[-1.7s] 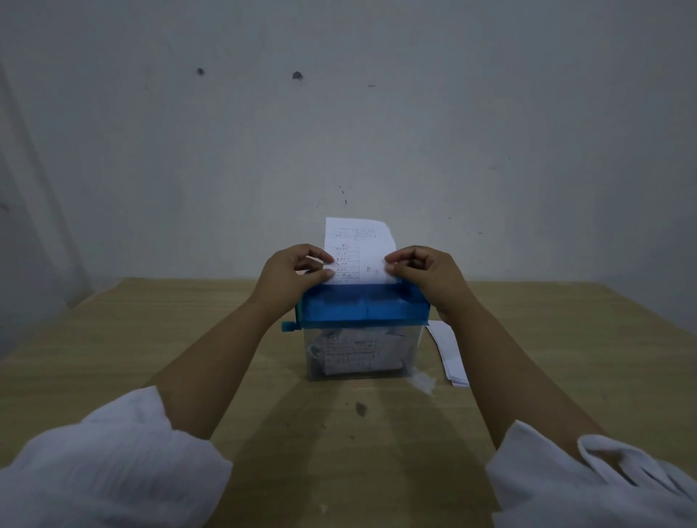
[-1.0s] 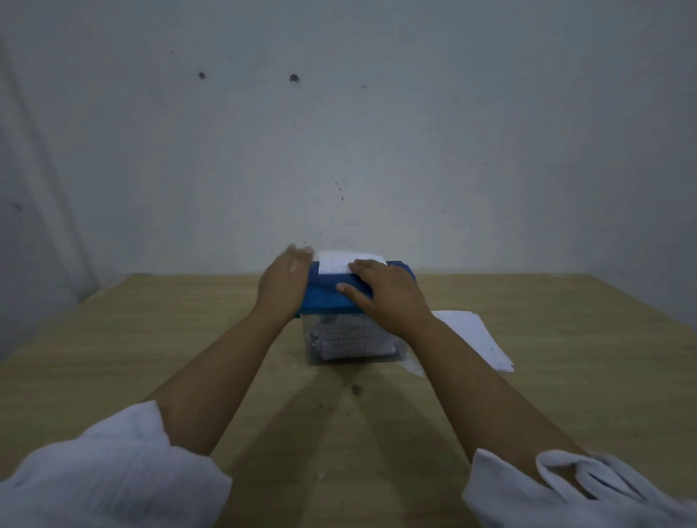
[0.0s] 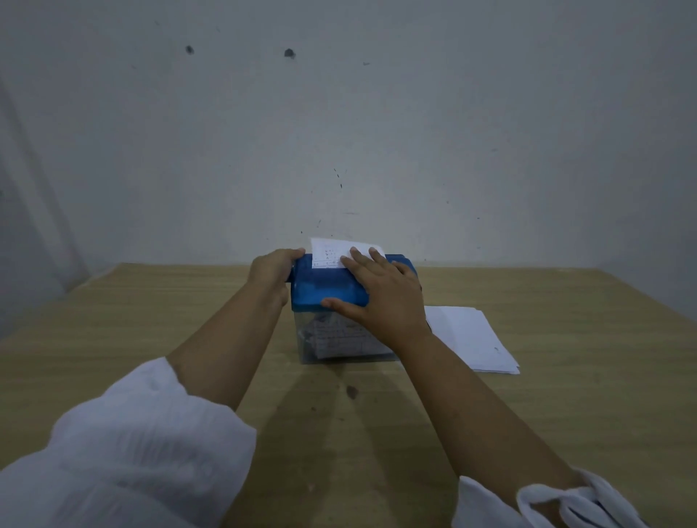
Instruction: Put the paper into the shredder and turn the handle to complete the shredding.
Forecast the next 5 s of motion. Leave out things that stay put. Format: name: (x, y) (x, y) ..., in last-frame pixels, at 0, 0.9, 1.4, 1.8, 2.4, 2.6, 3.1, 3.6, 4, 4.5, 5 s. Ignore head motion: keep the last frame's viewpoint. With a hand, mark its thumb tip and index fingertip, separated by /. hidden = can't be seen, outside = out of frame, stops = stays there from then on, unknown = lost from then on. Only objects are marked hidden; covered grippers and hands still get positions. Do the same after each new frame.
white paper sheet with handwritten tables: (342, 254) (347, 254) (333, 237) stops
blue shredder crank handle: (286, 263) (284, 231) (285, 238) (286, 295) (293, 294) (290, 280) (291, 287) (293, 269) (291, 246) (288, 227) (288, 267)
left hand: (306, 252)/(307, 262) (303, 247)/(290, 230) (284, 229)/(278, 226) (284, 312)/(279, 310) (292, 314)/(287, 303) (288, 294)/(285, 288) (285, 264)/(288, 294) (319, 252)/(319, 266) (317, 253)/(317, 256) (306, 253)/(300, 226) (276, 248)/(288, 253)
right hand: (325, 296)/(343, 255) (325, 292)/(340, 249) (317, 292)/(325, 257) (315, 286)/(325, 257) (309, 289)/(324, 261) (309, 288)/(325, 262) (313, 288)/(328, 259) (310, 285)/(326, 259) (313, 285)/(320, 257) stops

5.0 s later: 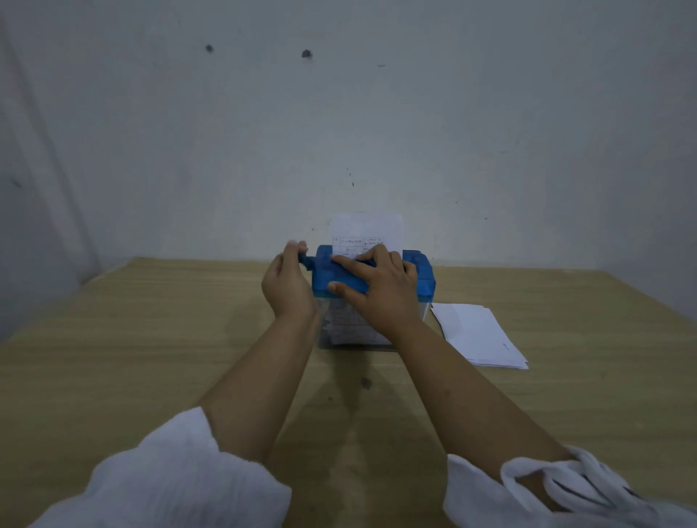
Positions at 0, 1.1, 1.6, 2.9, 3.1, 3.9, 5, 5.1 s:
blue shredder crank handle: (306, 261) (305, 281) hidden (304, 226) (304, 226) (305, 234) (307, 251) (306, 251)
left hand: (295, 243)/(306, 248) (300, 281)/(307, 283) (332, 240)/(328, 258) (321, 246)/(312, 230) (321, 244)/(312, 227) (301, 212)/(308, 224) (304, 199)/(303, 227) (305, 199)/(302, 226)

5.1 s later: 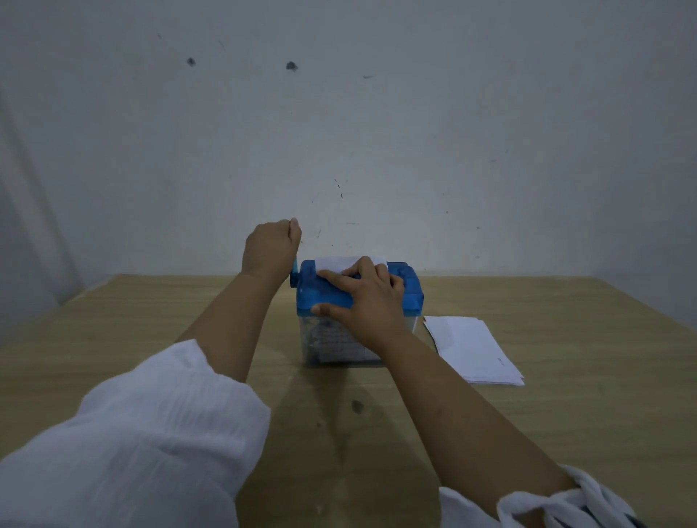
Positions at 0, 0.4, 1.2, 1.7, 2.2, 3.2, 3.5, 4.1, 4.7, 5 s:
plain white paper sheet: (470, 349) (470, 349) (470, 349) (470, 349) (470, 349) (470, 349) (470, 349) (470, 349) (483, 347) (484, 344)
blue shredder crank handle: (294, 267) (298, 276) (295, 295) (296, 290) (297, 279) (288, 249) (285, 259) stops
left hand: (291, 213)/(290, 241) (284, 253)/(286, 279) (292, 302)/(298, 301) (299, 251)/(323, 287) (325, 262)/(323, 283) (311, 260)/(310, 250) (320, 278)/(298, 259) (456, 380)/(445, 342) (483, 388)/(463, 350) (483, 389)/(463, 349)
right hand: (313, 298)/(320, 265) (315, 294)/(323, 261) (314, 296)/(322, 261) (314, 297)/(322, 262) (315, 295)/(323, 260) (319, 293)/(325, 258) (329, 296)/(336, 255) (477, 347)/(473, 335) (499, 346)/(503, 337) (509, 342)/(509, 347)

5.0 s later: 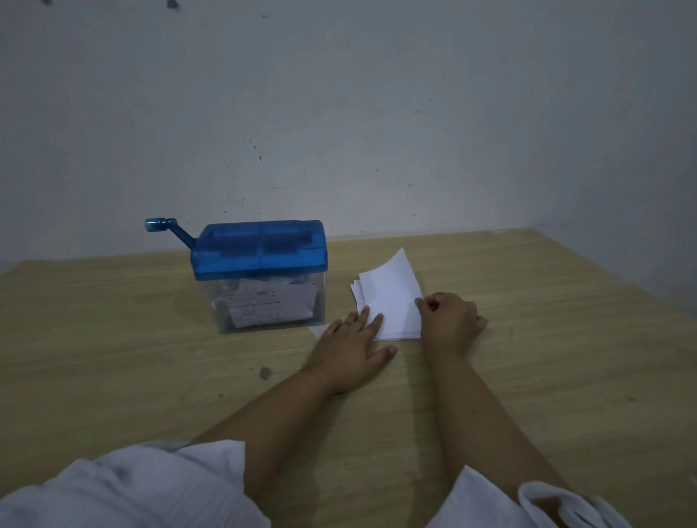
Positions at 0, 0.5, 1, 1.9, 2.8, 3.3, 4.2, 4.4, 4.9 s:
plain white paper sheet: (392, 298) (401, 259) (244, 203) (204, 167) (200, 171) (204, 184) (212, 197) stops
clear paper shredder with blue lid: (262, 277) (262, 277) (262, 277) (262, 277) (262, 277) (262, 277) (271, 284) (271, 293) (274, 294)
blue shredder crank handle: (170, 226) (170, 226) (170, 226) (170, 226) (188, 243) (191, 268) (199, 300) (199, 300) (207, 296)
left hand: (395, 343)/(382, 306) (357, 306)/(351, 299) (241, 219)/(253, 217) (218, 218)/(225, 207) (177, 234)/(180, 243) (203, 300)/(191, 296) (212, 241)/(215, 232) (219, 268)/(206, 251) (195, 320)/(196, 303)
right hand: (427, 295)/(429, 300) (433, 270)/(428, 268) (315, 213)/(333, 198) (282, 202)/(279, 190) (275, 213)/(288, 227) (278, 212)/(286, 215) (297, 233)/(326, 217) (302, 238)/(342, 203) (221, 285)/(248, 246)

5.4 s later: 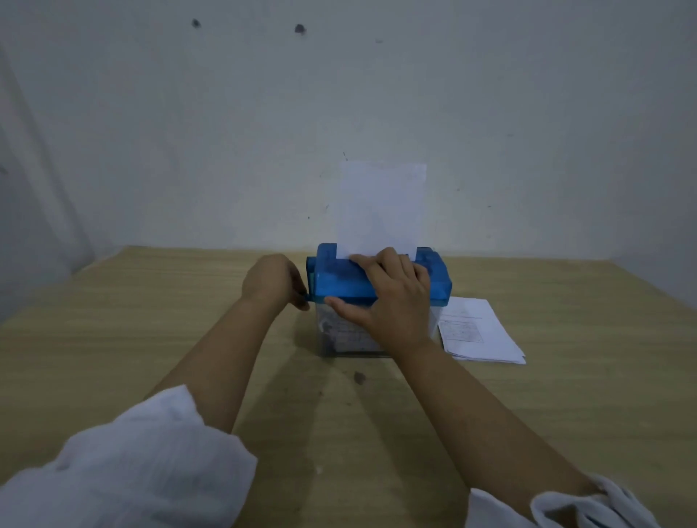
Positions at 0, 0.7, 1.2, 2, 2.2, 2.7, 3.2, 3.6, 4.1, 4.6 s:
blue shredder crank handle: (310, 286) (316, 269) (312, 265) (310, 218) (306, 219) (311, 235) (315, 239) (311, 267) (313, 283) (310, 278)
left hand: (308, 301)/(299, 287) (335, 236)/(340, 256) (340, 244)/(337, 258) (332, 241)/(321, 214) (332, 238)/(318, 217) (315, 199)/(297, 223) (320, 210)/(303, 229) (313, 273)/(298, 281) (306, 304)/(298, 297) (310, 282)/(301, 272)
right hand: (330, 289)/(358, 256) (332, 287)/(357, 255) (332, 284)/(358, 254) (332, 283)/(349, 252) (331, 283)/(347, 251) (328, 280)/(341, 250) (330, 276)/(345, 242) (329, 278)/(343, 243) (329, 281)/(343, 250) (331, 281)/(345, 248)

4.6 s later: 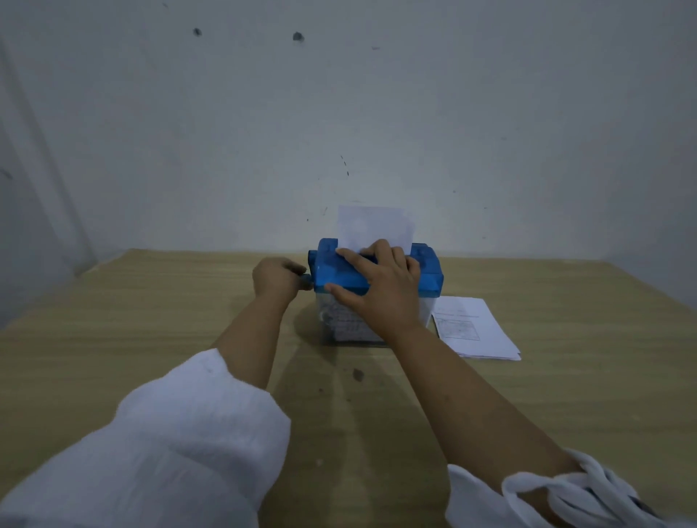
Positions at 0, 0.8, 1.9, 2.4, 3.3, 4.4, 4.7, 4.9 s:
blue shredder crank handle: (308, 278) (311, 258) (310, 232) (308, 243) (310, 276) (311, 264) (306, 233) (307, 222)
left hand: (308, 282)/(299, 272) (336, 238)/(336, 249) (305, 200)/(304, 211) (309, 234)/(297, 232) (313, 293)/(302, 281) (337, 239)/(335, 252) (335, 238)/(333, 244) (331, 237)/(327, 225)

